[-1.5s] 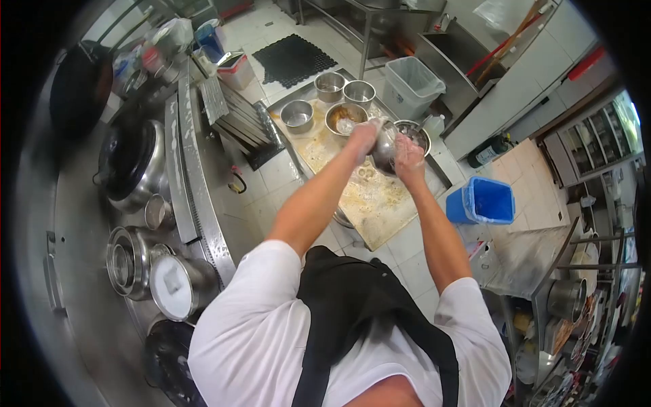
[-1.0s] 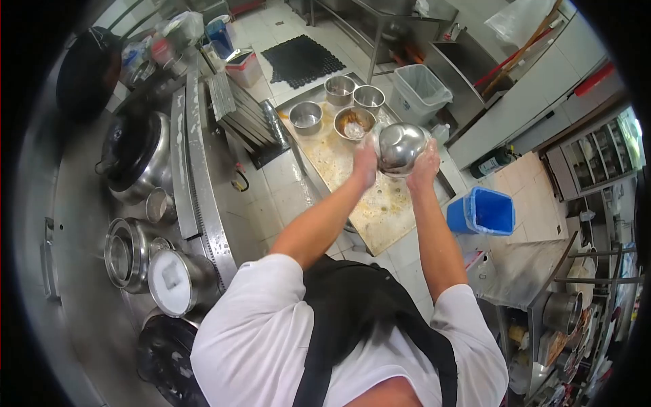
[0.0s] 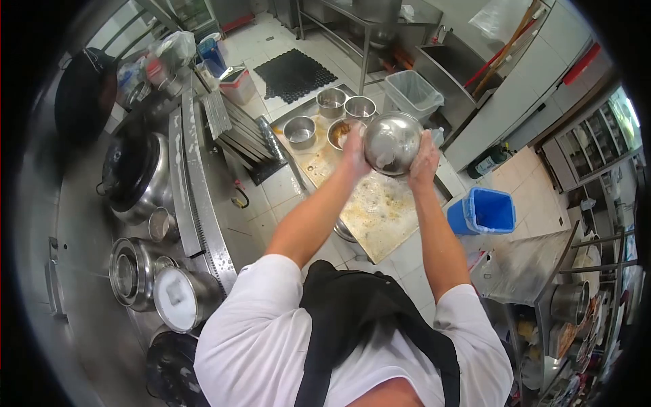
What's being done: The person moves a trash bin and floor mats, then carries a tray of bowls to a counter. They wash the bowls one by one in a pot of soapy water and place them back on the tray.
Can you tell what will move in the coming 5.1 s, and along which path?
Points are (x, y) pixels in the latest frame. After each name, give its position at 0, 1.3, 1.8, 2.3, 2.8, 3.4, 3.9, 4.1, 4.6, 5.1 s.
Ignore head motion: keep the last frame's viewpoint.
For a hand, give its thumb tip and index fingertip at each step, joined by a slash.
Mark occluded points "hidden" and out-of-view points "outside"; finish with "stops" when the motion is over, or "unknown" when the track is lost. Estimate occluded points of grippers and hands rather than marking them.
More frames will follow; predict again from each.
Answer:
shiny steel mixing bowl: (393, 142) (289, 160) (147, 249) (151, 255) stops
sauce-stained steel bowl: (343, 134) (343, 134) (366, 140) (276, 173) (187, 232) (206, 204) (350, 163) (363, 162) (359, 160) (358, 168)
blue-green scouring sponge: hidden hidden (137, 250) (186, 301) (168, 272) (171, 303) stops
left hand: (364, 119)/(382, 121) (262, 140)/(265, 151) (138, 243)/(131, 239) (172, 296)/(173, 305) (145, 264)/(147, 258) (168, 241)/(160, 236) (361, 166)/(362, 154) (373, 173)/(373, 159) (348, 178)/(357, 168) (351, 180)/(352, 176)
right hand: (424, 130)/(409, 131) (347, 148)/(338, 163) (363, 155)/(362, 155) (282, 182)/(281, 175) (193, 231)/(190, 223) (217, 205)/(216, 196) (360, 169)/(361, 165) (374, 165)/(375, 161) (375, 158)/(372, 159) (372, 167)/(372, 157)

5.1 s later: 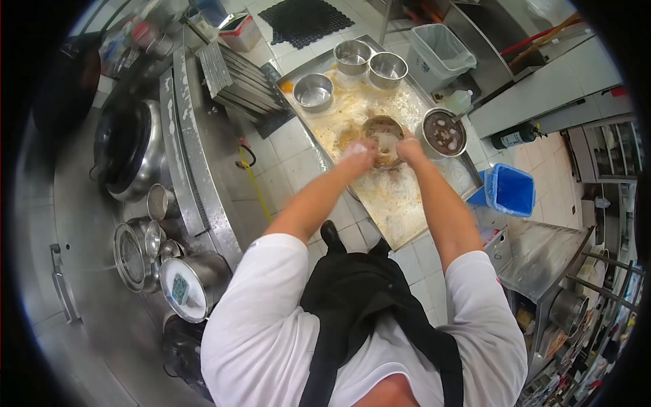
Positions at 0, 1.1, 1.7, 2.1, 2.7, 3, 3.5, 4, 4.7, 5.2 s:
sauce-stained steel bowl: (384, 140) (388, 148) (387, 148) (389, 157) (389, 124) (390, 107) (353, 127) (379, 107) (389, 135) (383, 129)
blue-green scouring sponge: (180, 289) (180, 289) (180, 289) (180, 289) (180, 289) (180, 277) (149, 265) (383, 88) (392, 145) (372, 117)
left hand: (375, 155)/(376, 149) (380, 169)/(383, 157) (400, 171)/(398, 169) (381, 165)/(388, 149) (321, 177)/(320, 168) (182, 282)/(163, 274) (146, 275)/(145, 254) (389, 94)/(391, 81) (399, 163)/(389, 138) (395, 128)/(392, 116)
right hand: (400, 141)/(400, 128) (403, 140)/(403, 127) (403, 143)/(405, 129) (400, 146)/(401, 138) (406, 138)/(388, 120) (398, 121)/(398, 107) (360, 146)/(359, 136) (387, 115)/(381, 108) (405, 144)/(401, 139) (398, 136)/(393, 131)

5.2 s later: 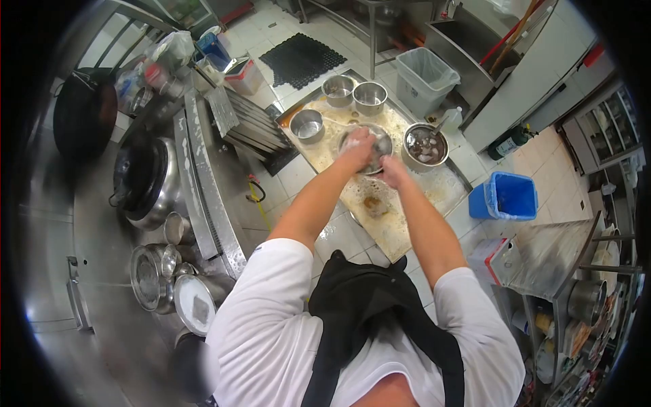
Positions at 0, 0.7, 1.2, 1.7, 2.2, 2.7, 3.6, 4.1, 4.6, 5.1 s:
sauce-stained steel bowl: (366, 149) (377, 147) (377, 142) (387, 149) (376, 155) (376, 160) (396, 126) (390, 131) (403, 127) (405, 131)
blue-green scouring sponge: (357, 140) (374, 164) (381, 150) (368, 151) (378, 155) (383, 150) (363, 122) (400, 127) (382, 135) (418, 120)
left hand: (376, 146)/(372, 137) (368, 171)/(377, 164) (386, 162)/(388, 155) (384, 171)/(379, 163) (378, 158)/(380, 153) (389, 157)/(394, 142) (379, 118)/(368, 103) (409, 143)/(415, 123) (387, 129)/(379, 109) (422, 118)/(420, 110)
right hand: (380, 153)/(376, 149) (393, 149)/(389, 148) (392, 144)/(385, 140) (401, 148)/(393, 150) (395, 151)/(383, 152) (398, 159)/(382, 161) (418, 125)/(406, 117) (411, 127)/(403, 123) (438, 118)/(424, 109) (431, 124)/(415, 122)

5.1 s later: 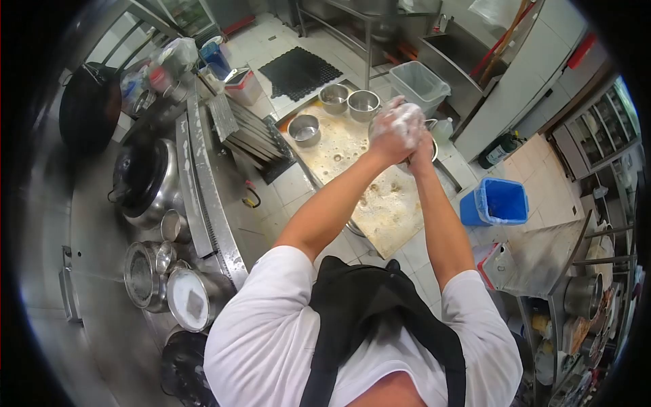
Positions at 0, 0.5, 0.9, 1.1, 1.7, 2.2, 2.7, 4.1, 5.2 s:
sauce-stained steel bowl: (395, 132) (393, 127) (383, 127) (364, 140) (156, 226) stops
straight-sided steel container: (303, 130) (303, 130) (303, 130) (303, 130) (303, 130) (312, 132) (366, 183) (361, 171) (373, 171)
blue-green scouring sponge: (405, 116) hidden hidden hidden hidden (183, 295) (169, 285) (358, 177) (366, 175)
left hand: (408, 114)/(406, 108) (365, 109)/(387, 114) (350, 130)/(368, 124) (328, 155)/(330, 153) (150, 225)/(147, 226) (180, 288)/(183, 292) (169, 274)/(172, 274) (370, 180)/(372, 171) (372, 182)/(379, 171)
right hand: (417, 121)/(403, 120) (428, 122)/(413, 119) (416, 119)/(404, 119) (370, 118)/(360, 121) (305, 170)/(312, 172) (312, 138)/(315, 135) (376, 175)/(380, 169) (362, 154)/(351, 151) (377, 157)/(368, 147)

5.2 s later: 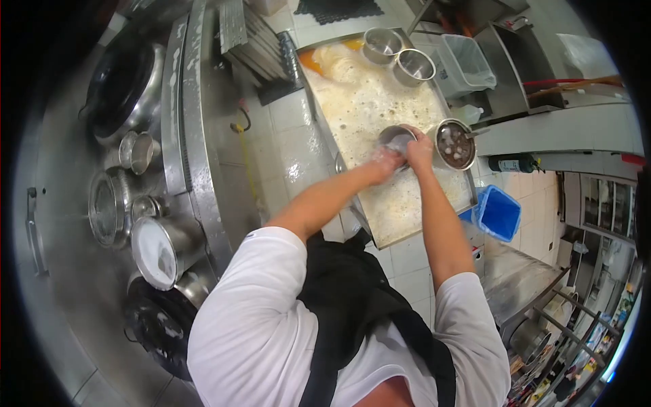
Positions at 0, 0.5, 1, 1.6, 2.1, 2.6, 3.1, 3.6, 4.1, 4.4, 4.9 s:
straight-sided steel container: (398, 146) (408, 117) (416, 123) (323, 85) (187, 171) (145, 184) stops
straight-sided steel container: (414, 67) (414, 67) (414, 67) (414, 67) (414, 67) (415, 77) (375, 116) (391, 153) (381, 144) stops
blue-green scouring sponge: (392, 153) (408, 139) (437, 116) (289, 102) (199, 191) (157, 251) (142, 228) (381, 142) (375, 139) (371, 137) (365, 134)
left hand: (396, 164)/(407, 154) (389, 88)/(401, 93) (449, 138)/(454, 120) (285, 84)/(302, 94) (165, 172)/(147, 172) (163, 252)/(155, 241) (129, 225)/(138, 214) (383, 159)/(394, 152) (389, 165)/(392, 155) (396, 159)/(397, 144) (375, 151)/(388, 139)
right hand: (412, 138)/(406, 122) (440, 125)/(419, 112) (440, 120)/(431, 110) (316, 113)/(316, 111) (242, 130)/(237, 115) (401, 96)/(404, 88) (383, 124)/(383, 111) (405, 148)/(409, 125) (392, 137)/(393, 118) (392, 136)/(391, 113) (393, 131)/(381, 114)

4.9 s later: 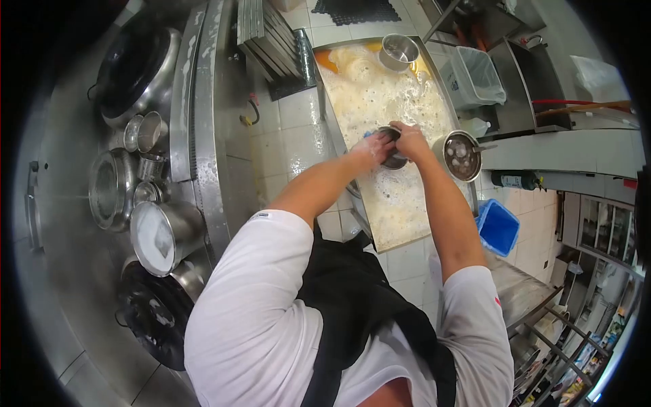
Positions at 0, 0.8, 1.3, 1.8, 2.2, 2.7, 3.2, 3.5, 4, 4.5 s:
straight-sided steel container: (391, 147) (388, 144) (385, 147) (387, 141) (393, 142) (406, 151) (422, 134) (389, 130) (367, 125) (426, 133)
blue-green scouring sponge: (374, 138) (376, 137) (388, 146) (399, 154) (407, 160) (390, 129) (278, 120) (153, 227) (149, 204) (429, 115)
left hand: (383, 156)/(396, 145) (381, 156)/(389, 145) (390, 159)/(392, 147) (399, 163)/(396, 154) (397, 161)/(399, 154) (409, 129)/(407, 136) (275, 122)/(267, 104) (156, 221)/(146, 216) (144, 205)/(146, 180) (421, 118)/(422, 102)
right hand: (403, 138)/(393, 120) (399, 135)/(392, 116) (397, 133)/(388, 117) (403, 140)/(401, 119) (408, 130)/(396, 113) (440, 132)/(417, 129) (441, 136)/(430, 126) (415, 127)/(405, 118) (381, 118)/(373, 110) (423, 124)/(418, 116)

